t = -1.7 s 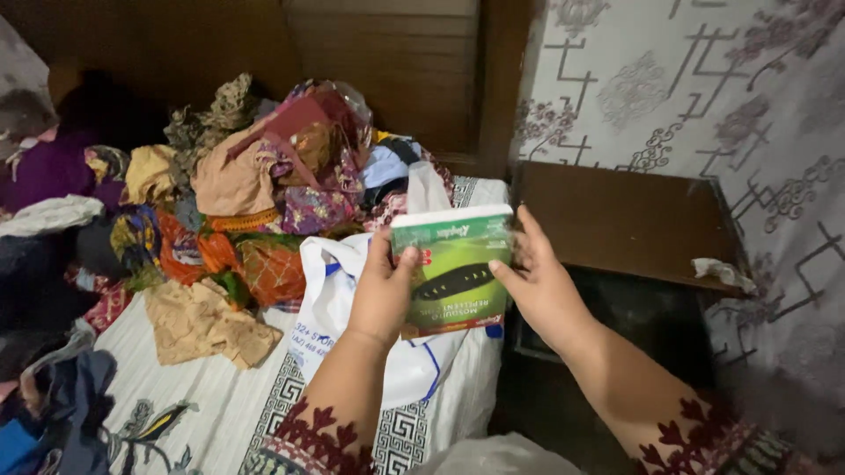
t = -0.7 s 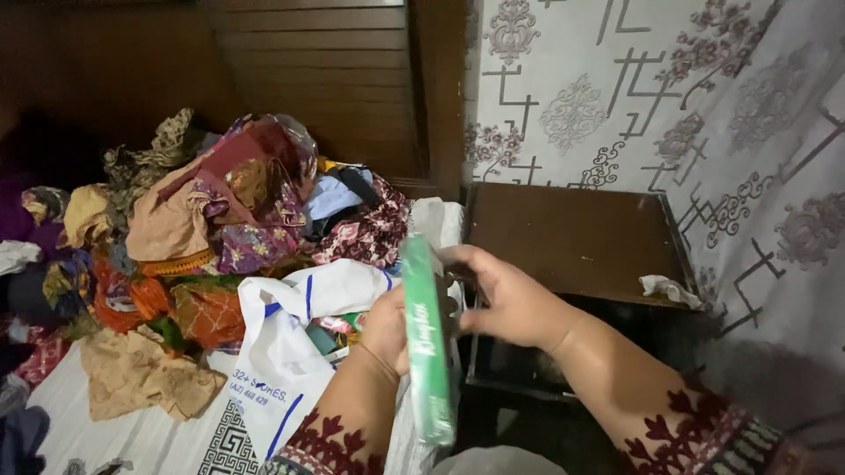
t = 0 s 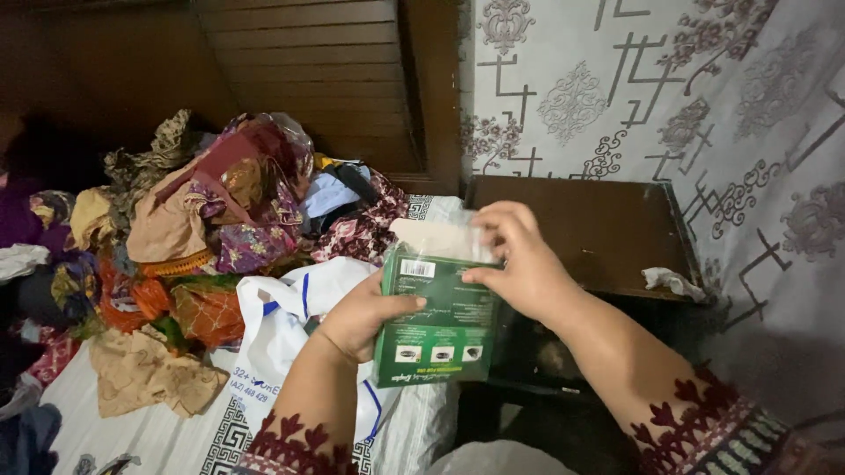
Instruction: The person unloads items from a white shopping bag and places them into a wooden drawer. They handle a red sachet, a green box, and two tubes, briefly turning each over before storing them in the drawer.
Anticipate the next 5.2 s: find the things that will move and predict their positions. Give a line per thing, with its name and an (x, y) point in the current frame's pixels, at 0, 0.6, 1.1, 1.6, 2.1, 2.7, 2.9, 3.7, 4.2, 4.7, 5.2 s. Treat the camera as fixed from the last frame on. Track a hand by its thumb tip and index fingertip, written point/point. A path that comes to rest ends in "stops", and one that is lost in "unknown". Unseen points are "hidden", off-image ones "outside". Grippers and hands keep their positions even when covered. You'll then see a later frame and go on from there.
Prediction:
green mosquito coil box: (437, 314) (449, 329) (452, 326) (460, 315) (466, 336) (465, 338) (467, 337) (469, 352) (474, 348) stops
left hand: (421, 303)/(432, 278) (426, 317)/(437, 281) (433, 316)/(440, 281) (419, 300)/(429, 246) (441, 290)/(438, 268) (434, 269)/(443, 269) (435, 273)/(443, 268) (426, 287)/(440, 278) (421, 276)/(440, 274) (424, 273)/(445, 277) (439, 284)/(449, 283)
right hand: (465, 279)/(469, 231) (466, 296)/(460, 273) (455, 298)/(463, 284) (486, 255)/(482, 232) (484, 276)/(475, 254) (482, 278)/(467, 275) (485, 270)/(469, 264) (491, 273)/(485, 279) (491, 271)/(477, 273) (483, 300)/(473, 278) (484, 278)/(480, 277)

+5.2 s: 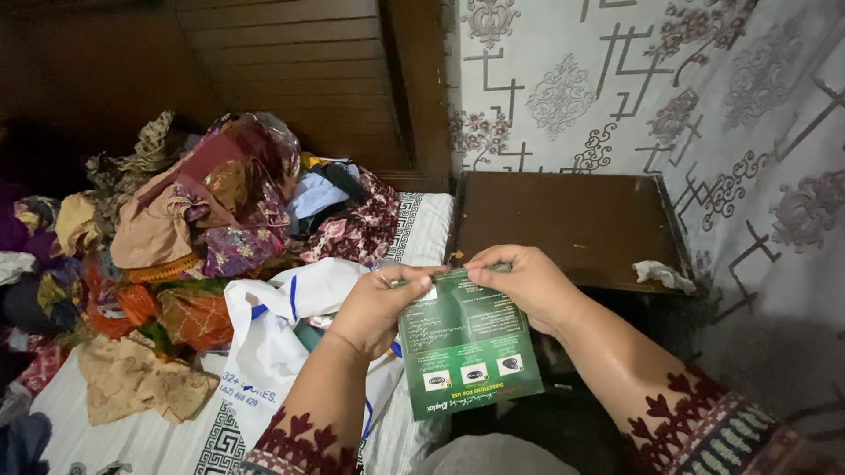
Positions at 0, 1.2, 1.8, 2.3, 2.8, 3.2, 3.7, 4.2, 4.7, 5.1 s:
green mosquito coil box: (467, 342) (467, 248) (450, 282) (457, 293) (466, 297) (470, 303) (483, 290) (507, 280) (577, 250) (649, 228)
left hand: (427, 280)/(437, 279) (463, 253)/(425, 212) (392, 243)/(417, 232) (382, 230)/(410, 237) (390, 241)/(402, 236) (416, 255)/(416, 254) (415, 252)/(418, 255) (426, 248)/(427, 247) (487, 269)/(475, 263) (537, 274)/(529, 261)
right hand: (472, 273)/(468, 272) (477, 277)/(488, 226) (516, 247)/(515, 225) (511, 252)/(482, 243) (515, 250)/(489, 239) (514, 254)/(490, 244) (528, 248)/(506, 246) (535, 275)/(517, 255) (583, 264)/(567, 240) (622, 279)/(607, 275)

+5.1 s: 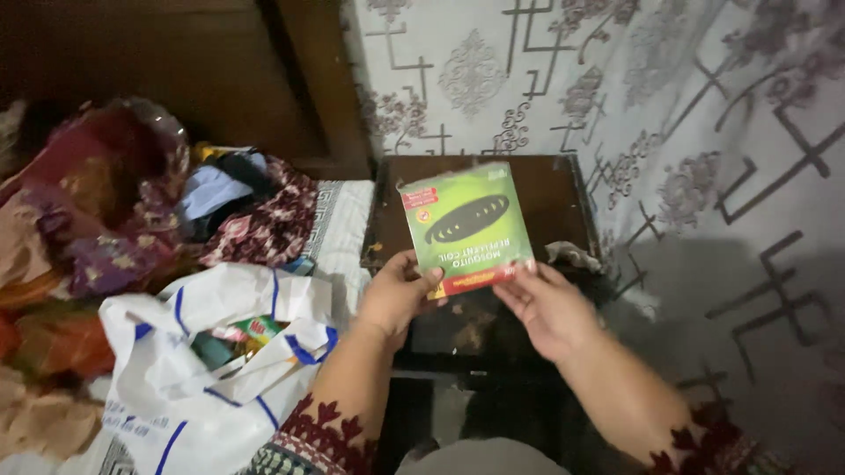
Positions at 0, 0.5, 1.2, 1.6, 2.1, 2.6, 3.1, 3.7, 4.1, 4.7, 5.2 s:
green mosquito coil box: (466, 230) (496, 262) (501, 326) (508, 316) (513, 312) (522, 299) (511, 292) stops
left hand: (439, 270)/(435, 256) (460, 295)/(461, 275) (475, 345)/(472, 329) (485, 331)/(480, 324) (488, 328)/(486, 317) (491, 327)/(489, 325) (500, 321)/(502, 313) (496, 310)/(499, 298) (475, 291)/(475, 275) (460, 292)/(458, 268) (417, 305)/(413, 277)
right hand: (524, 265)/(512, 262) (534, 302)/(529, 295) (538, 346)/(528, 341) (533, 333)/(531, 325) (530, 327)/(530, 320) (528, 332)/(529, 328) (531, 328)/(529, 325) (530, 307)/(529, 302) (536, 279)/(533, 270) (527, 274)/(519, 261) (485, 281)/(480, 269)

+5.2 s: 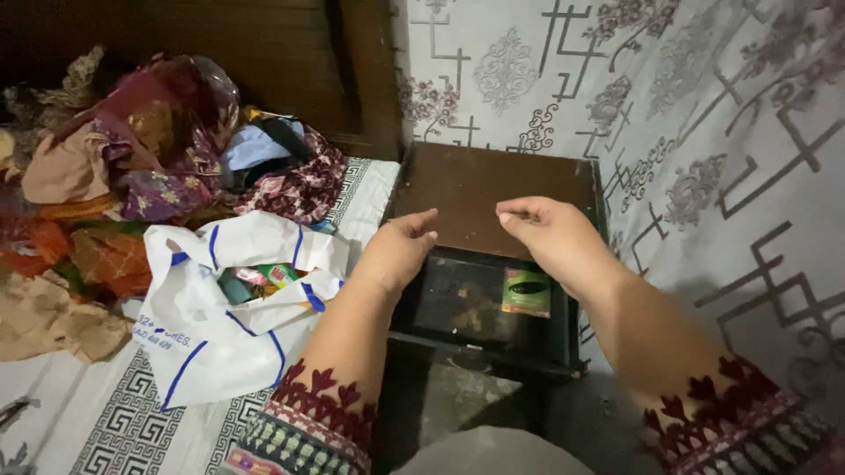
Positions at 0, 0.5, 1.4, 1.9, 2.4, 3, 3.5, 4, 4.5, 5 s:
white shopping bag with blue trim: (238, 303) (238, 303) (238, 303) (238, 303) (238, 303) (227, 274) (236, 273) (237, 275) (231, 274) (206, 284)
left hand: (433, 240)/(432, 217) (338, 214)/(343, 193) (177, 253)/(181, 237) (192, 273)/(199, 261) (203, 304)/(218, 292) (215, 320)/(222, 321) (225, 322)/(224, 333) (208, 330)/(202, 322) (194, 344)/(179, 339) (171, 346)/(155, 339)
right hand: (504, 216)/(500, 209) (384, 185)/(385, 180) (210, 216)/(219, 216) (240, 252)/(243, 254) (250, 302)/(244, 288) (259, 320)/(250, 300) (241, 328)/(260, 321) (260, 336)/(264, 343) (223, 321)/(243, 324) (226, 269)/(227, 267)

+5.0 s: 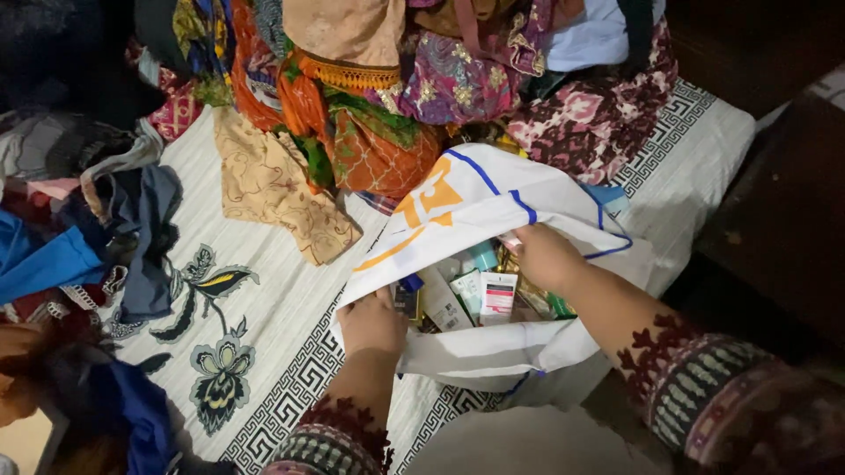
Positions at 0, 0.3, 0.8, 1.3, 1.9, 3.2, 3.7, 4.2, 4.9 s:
white shopping bag with blue trim: (486, 264) (504, 273) (507, 265) (518, 266) (508, 261) (454, 220) stops
white and purple Vince tube: hidden hidden hidden hidden (473, 309) (817, 419) outside outside outside
left hand: (401, 316)/(380, 287) (409, 351)/(398, 284) (408, 349)/(416, 291) (416, 343)/(424, 291) (428, 336)/(440, 279) outside/(753, 312) outside outside outside
right hand: (518, 247)/(512, 235) (492, 326)/(473, 300) (465, 333)/(472, 336) (468, 350)/(462, 332) (473, 335)/(470, 311) outside/(747, 470) outside outside outside

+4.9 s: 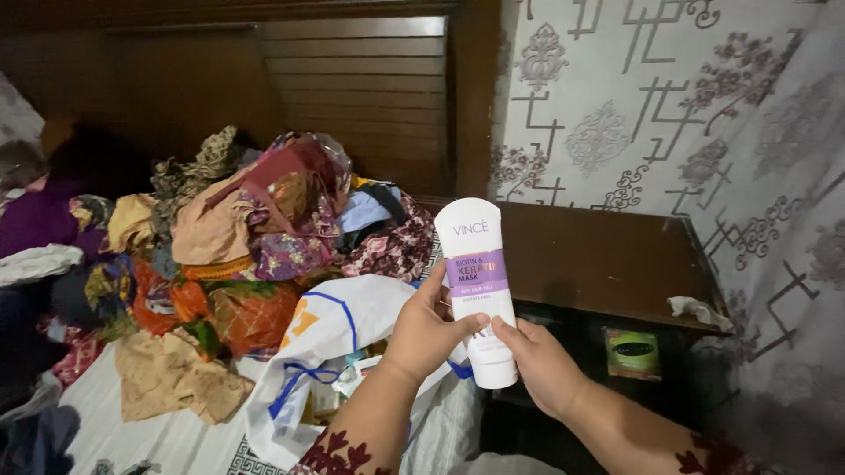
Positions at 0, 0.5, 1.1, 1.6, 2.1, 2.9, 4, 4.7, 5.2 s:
white and purple Vince tube: (478, 290) (555, 281) (651, 280) (676, 283) (681, 283) (651, 293) (611, 352) (615, 368) (613, 351)
left hand: (482, 322)/(450, 258) (571, 312)/(532, 245) (665, 307)/(623, 242) (686, 310)/(642, 248) (692, 310)/(650, 247) (651, 321)/(617, 252) (591, 366)/(583, 329) (568, 389)/(565, 366) (586, 374)/(584, 356)
right hand: (498, 321)/(474, 328) (594, 299)/(562, 307) (678, 299)/(652, 295) (702, 304)/(678, 296) (705, 304)/(682, 296) (668, 337)/(652, 300) (605, 413)/(613, 369) (613, 400)/(607, 390) (620, 370)/(612, 369)

